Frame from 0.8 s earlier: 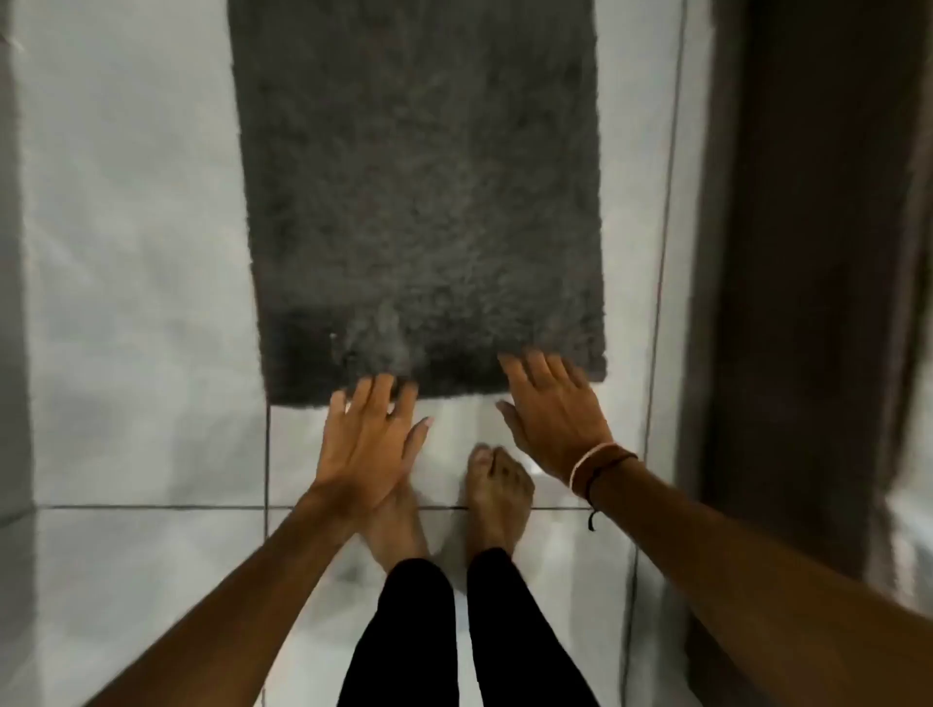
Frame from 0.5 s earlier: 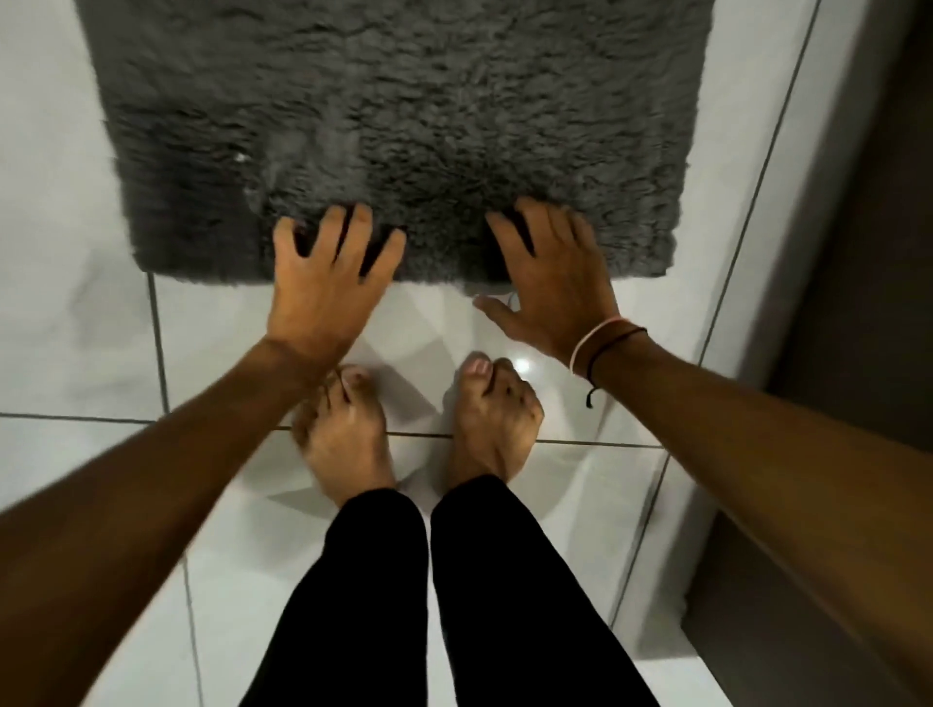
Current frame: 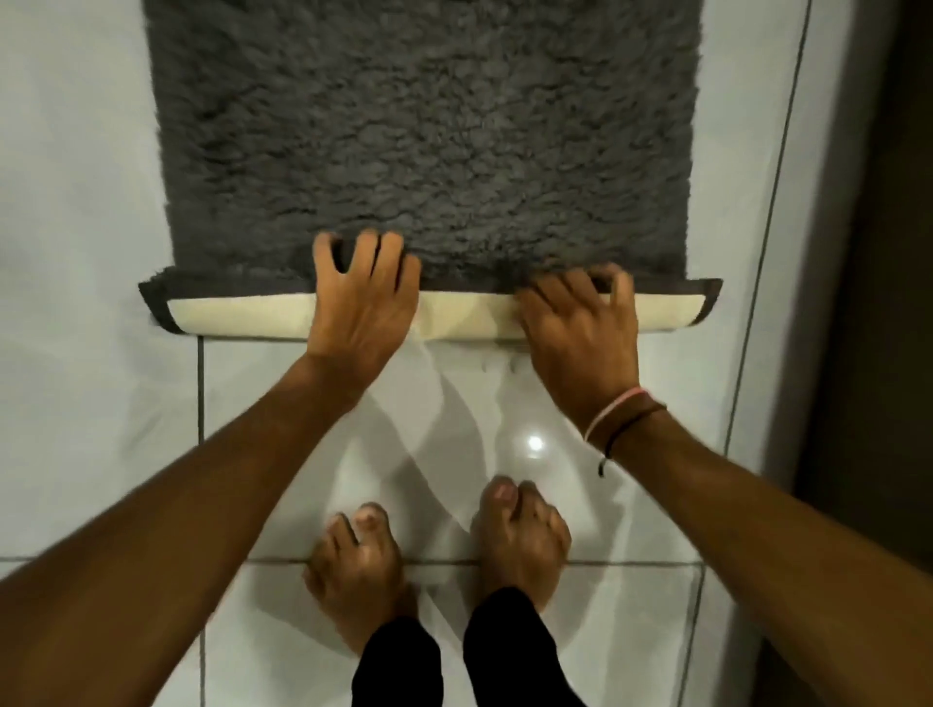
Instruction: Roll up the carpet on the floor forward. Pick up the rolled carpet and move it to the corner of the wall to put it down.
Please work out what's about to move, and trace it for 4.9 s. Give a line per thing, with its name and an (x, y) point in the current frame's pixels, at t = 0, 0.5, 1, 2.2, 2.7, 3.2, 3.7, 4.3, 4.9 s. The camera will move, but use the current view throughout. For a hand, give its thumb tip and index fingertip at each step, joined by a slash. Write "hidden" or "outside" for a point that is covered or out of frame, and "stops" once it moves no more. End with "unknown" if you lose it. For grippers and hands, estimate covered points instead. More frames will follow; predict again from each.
dark gray shaggy rug with cream backing: (427, 168) (404, 110) (420, 11) (381, 38) outside outside outside hidden hidden
left hand: (389, 274)/(389, 271) (387, 199)/(372, 198) (395, 67)/outside (336, 216)/(363, 135) (400, 144)/outside (343, 7)/outside outside unknown
right hand: (536, 314)/(537, 290) (468, 243)/(513, 215) (450, 171)/(505, 93) (458, 227)/(487, 143) outside outside outside unknown

